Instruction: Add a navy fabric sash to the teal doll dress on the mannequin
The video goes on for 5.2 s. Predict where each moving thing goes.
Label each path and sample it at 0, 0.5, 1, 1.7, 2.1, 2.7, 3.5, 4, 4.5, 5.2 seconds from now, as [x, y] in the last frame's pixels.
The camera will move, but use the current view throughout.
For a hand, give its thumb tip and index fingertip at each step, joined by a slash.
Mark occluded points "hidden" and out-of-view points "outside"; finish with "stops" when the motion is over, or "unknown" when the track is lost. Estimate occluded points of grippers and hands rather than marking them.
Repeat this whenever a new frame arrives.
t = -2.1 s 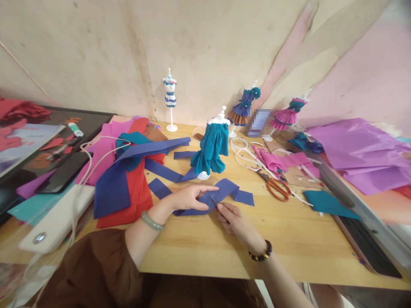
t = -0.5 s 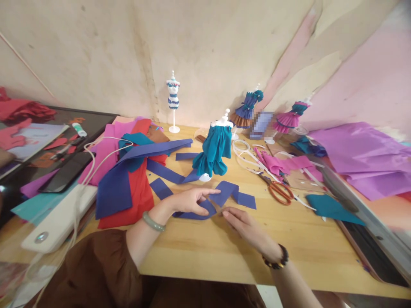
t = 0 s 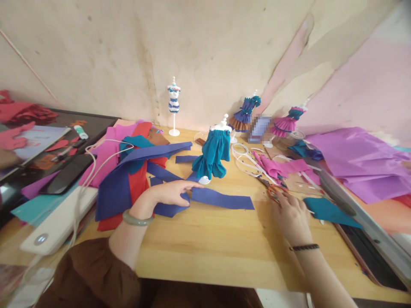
navy fabric sash strip: [222, 200] [217, 206] [229, 206] [227, 205] [224, 203] [223, 192] [229, 191] [230, 190] [229, 191] [231, 188]
navy fabric offcut strip: [167, 209] [165, 197] [163, 186] stops
small dark thread snips: [273, 197] [291, 202] stops
right hand: [272, 200]/[271, 191] [241, 201]/[237, 201] [248, 209]/[243, 200] [254, 209]/[251, 208] [252, 205]/[249, 205] [248, 193]/[245, 193] [258, 192]/[257, 192] stops

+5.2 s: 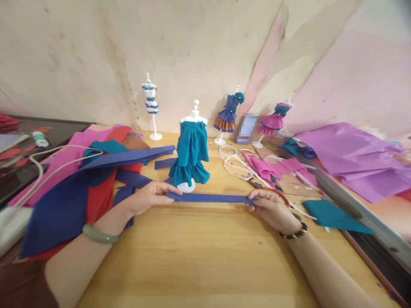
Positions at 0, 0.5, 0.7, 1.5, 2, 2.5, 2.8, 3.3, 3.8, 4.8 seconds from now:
navy fabric sash strip: [211, 198] [212, 198] [213, 200] [208, 212] [206, 217] [199, 219] [194, 219] [224, 216] [207, 218] [207, 215]
left hand: [174, 202]/[181, 195] [178, 197]/[180, 196] [178, 202]/[179, 197] [174, 218]/[178, 208] [171, 223]/[170, 209] [172, 223]/[167, 208] [171, 223]/[167, 208] [222, 278]/[217, 216] [217, 268]/[208, 213] [215, 252]/[203, 212]
right hand: [252, 199]/[249, 199] [253, 199]/[249, 199] [255, 196]/[250, 202] [239, 210]/[239, 213] [241, 212]/[237, 211] [213, 242]/[201, 218] [204, 258]/[193, 224] [206, 252]/[197, 222] [211, 248]/[201, 217] [213, 248]/[211, 211]

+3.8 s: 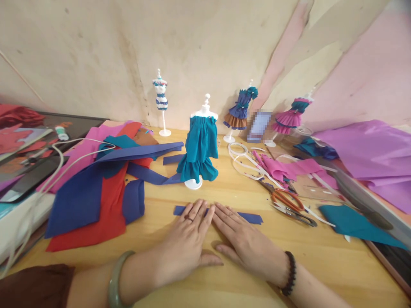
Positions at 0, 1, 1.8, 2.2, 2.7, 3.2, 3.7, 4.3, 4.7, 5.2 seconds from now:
navy fabric sash strip: [214, 215] [214, 213] [212, 208] [214, 207] [215, 212] [215, 211] [216, 209] [216, 220] [216, 213] [217, 200]
left hand: [223, 265]/[215, 210] [221, 249]/[210, 209] [216, 246]/[203, 204] [214, 245]/[203, 204] [216, 246]/[207, 206] [213, 244]/[199, 203] [209, 226]/[199, 198] [199, 224]/[203, 222] [195, 217]/[196, 213] [192, 201]/[194, 194]
right hand: [217, 245]/[208, 213] [219, 245]/[218, 209] [223, 243]/[225, 204] [240, 210]/[239, 198] [233, 216]/[235, 220] [237, 211]/[236, 218] [240, 209]/[238, 215] [232, 217]/[230, 218] [240, 214]/[239, 216] [252, 203]/[246, 199]

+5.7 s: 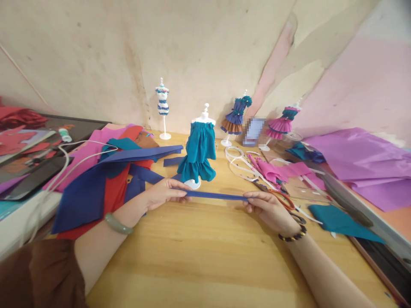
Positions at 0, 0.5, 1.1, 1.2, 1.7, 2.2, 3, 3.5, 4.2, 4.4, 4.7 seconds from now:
navy fabric sash strip: [216, 196] [216, 194] [217, 194] [217, 194] [218, 193] [218, 193] [218, 196] [216, 198] [211, 198] [206, 202] [205, 204]
left hand: [188, 195]/[192, 191] [186, 194]/[190, 191] [185, 197]/[189, 194] [185, 197]/[188, 194] [186, 198]/[188, 195] [185, 198]/[187, 195] [185, 200]/[188, 199] [192, 196]/[188, 204] [186, 198]/[168, 200] [180, 196]/[164, 199] [178, 196]/[163, 198]
right hand: [249, 200]/[244, 196] [251, 198]/[250, 197] [250, 197]/[250, 197] [251, 197]/[251, 196] [253, 194]/[253, 195] [254, 194]/[254, 194] [253, 191]/[252, 202] [245, 196]/[245, 192] [239, 199]/[237, 203] [234, 205]/[232, 209] [233, 208]/[232, 214]

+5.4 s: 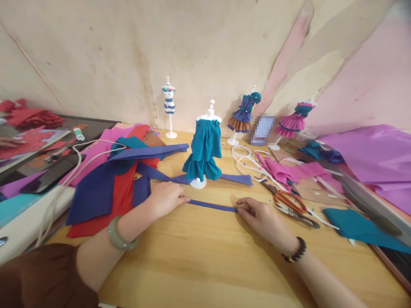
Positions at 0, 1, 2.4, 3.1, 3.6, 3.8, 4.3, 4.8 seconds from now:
navy fabric sash strip: [213, 205] [213, 204] [216, 201] [214, 202] [217, 212] [216, 215] [216, 218] [218, 219]
left hand: [189, 199]/[176, 205] [204, 218]/[213, 208] [209, 221]/[213, 204] [196, 208]/[191, 208] [205, 210]/[200, 214] [206, 211]/[201, 217] [204, 214]/[202, 215] [203, 214]/[203, 217]
right hand: [240, 209]/[236, 207] [221, 221]/[214, 200] [221, 222]/[221, 197] [219, 225]/[218, 201] [227, 215]/[221, 210] [229, 213]/[224, 213] [230, 219]/[230, 224] [230, 225]/[228, 227]

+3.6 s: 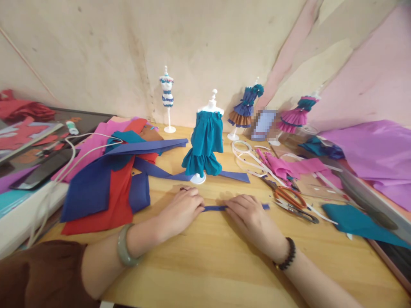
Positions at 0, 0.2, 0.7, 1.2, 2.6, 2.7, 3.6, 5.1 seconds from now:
navy fabric sash strip: [216, 208] [216, 211] [216, 214] [218, 215] [215, 216] [215, 216] [210, 149] [207, 140]
left hand: [205, 206]/[200, 210] [206, 207]/[201, 212] [204, 210]/[202, 211] [202, 210]/[202, 213] [205, 217]/[203, 223] [205, 217]/[202, 223] [194, 149]/[192, 157] [195, 137]/[189, 140]
right hand: [227, 210]/[220, 205] [229, 209]/[224, 208] [230, 215]/[230, 220] [230, 220]/[228, 223] [226, 219]/[227, 228] [226, 218]/[223, 222] [227, 153]/[231, 161] [220, 139]/[221, 143]

